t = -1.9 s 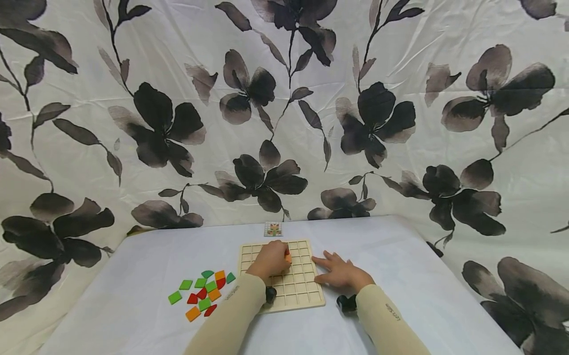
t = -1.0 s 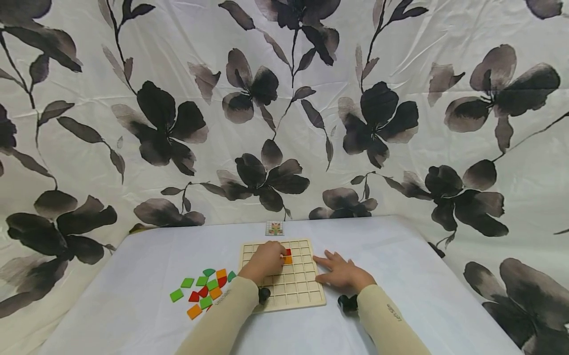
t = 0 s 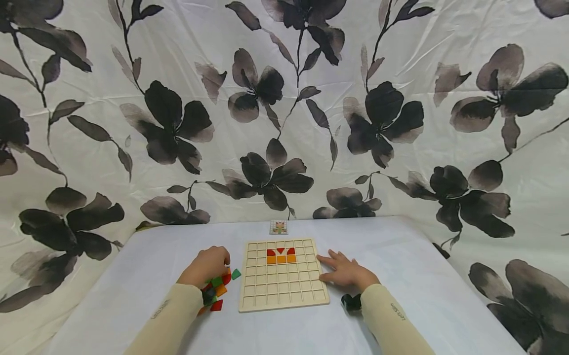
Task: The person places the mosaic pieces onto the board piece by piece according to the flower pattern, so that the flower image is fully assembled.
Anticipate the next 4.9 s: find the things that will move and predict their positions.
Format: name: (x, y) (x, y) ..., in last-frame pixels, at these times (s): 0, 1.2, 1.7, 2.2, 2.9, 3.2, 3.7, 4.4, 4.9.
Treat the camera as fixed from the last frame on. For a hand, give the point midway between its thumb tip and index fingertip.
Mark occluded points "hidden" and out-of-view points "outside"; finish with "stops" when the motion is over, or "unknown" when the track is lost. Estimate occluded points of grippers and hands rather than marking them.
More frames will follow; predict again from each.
orange square tile: hidden (229, 266) (238, 262) (255, 266) (276, 263) (282, 265) stops
left hand: (222, 267) (221, 268) (233, 263) (249, 266) (268, 264) (273, 264) (275, 268) (268, 266) (238, 261)

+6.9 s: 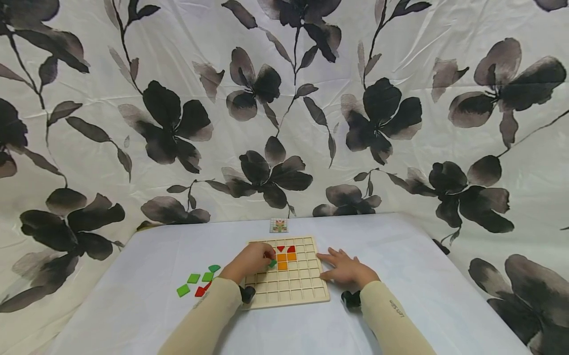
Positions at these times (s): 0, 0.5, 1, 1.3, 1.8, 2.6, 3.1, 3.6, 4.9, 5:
teal quarter-circle tile: (214, 268) (214, 268) (214, 268) (214, 268) (214, 268) (214, 268) (215, 268) (217, 267) (246, 254) (253, 253)
left hand: (265, 259) (265, 258) (263, 261) (262, 262) (265, 262) (256, 258) (215, 261) (210, 269) (237, 254) (243, 255)

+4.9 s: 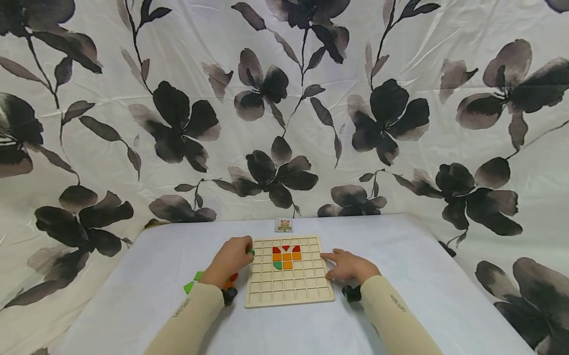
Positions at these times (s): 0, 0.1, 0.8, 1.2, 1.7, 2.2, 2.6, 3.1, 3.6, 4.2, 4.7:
teal quarter-circle tile: (252, 252) (259, 251) (290, 260) (298, 263) stops
left hand: (243, 253) (249, 254) (280, 260) (287, 264) (287, 265) (291, 264) (289, 266) (284, 264) (249, 260) (211, 271) (208, 274)

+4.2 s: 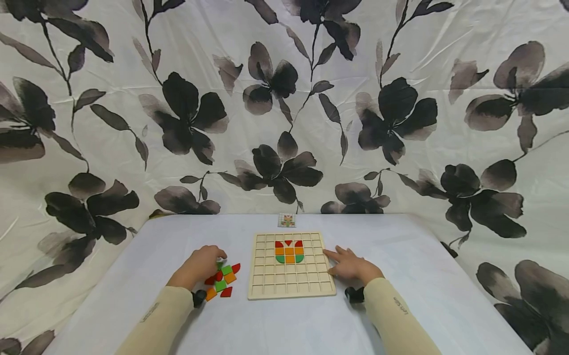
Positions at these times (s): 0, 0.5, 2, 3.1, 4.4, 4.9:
green square tile: (218, 266) (218, 265) (274, 261) (291, 268) stops
left hand: (215, 263) (212, 266) (267, 262) (281, 267) (240, 259) (229, 268)

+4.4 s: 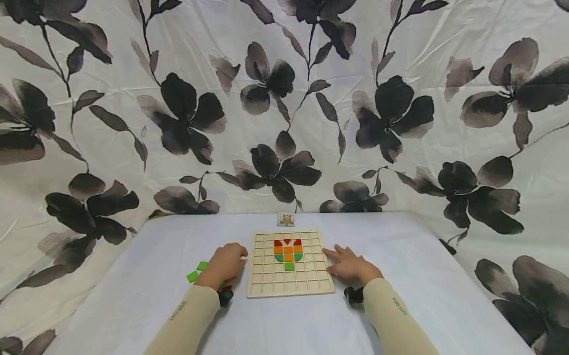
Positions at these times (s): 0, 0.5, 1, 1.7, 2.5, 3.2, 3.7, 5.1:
red quarter-circle tile: hidden (236, 264) (244, 257) (274, 265) (279, 268) stops
red quarter-circle tile: hidden hidden hidden hidden hidden hidden (218, 274) (226, 262)
left hand: (239, 258) (229, 267) (241, 256) (267, 259) (270, 265) (251, 259) (219, 266) (218, 266)

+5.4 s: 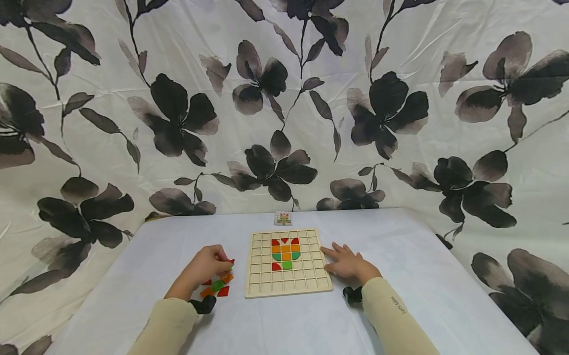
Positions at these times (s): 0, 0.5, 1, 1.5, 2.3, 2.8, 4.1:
red quarter-circle tile: (230, 262) (251, 256) (269, 251) (284, 253) (298, 261) (300, 265) (298, 267)
left hand: (223, 263) (252, 256) (269, 250) (279, 248) (291, 256) (293, 263) (234, 258)

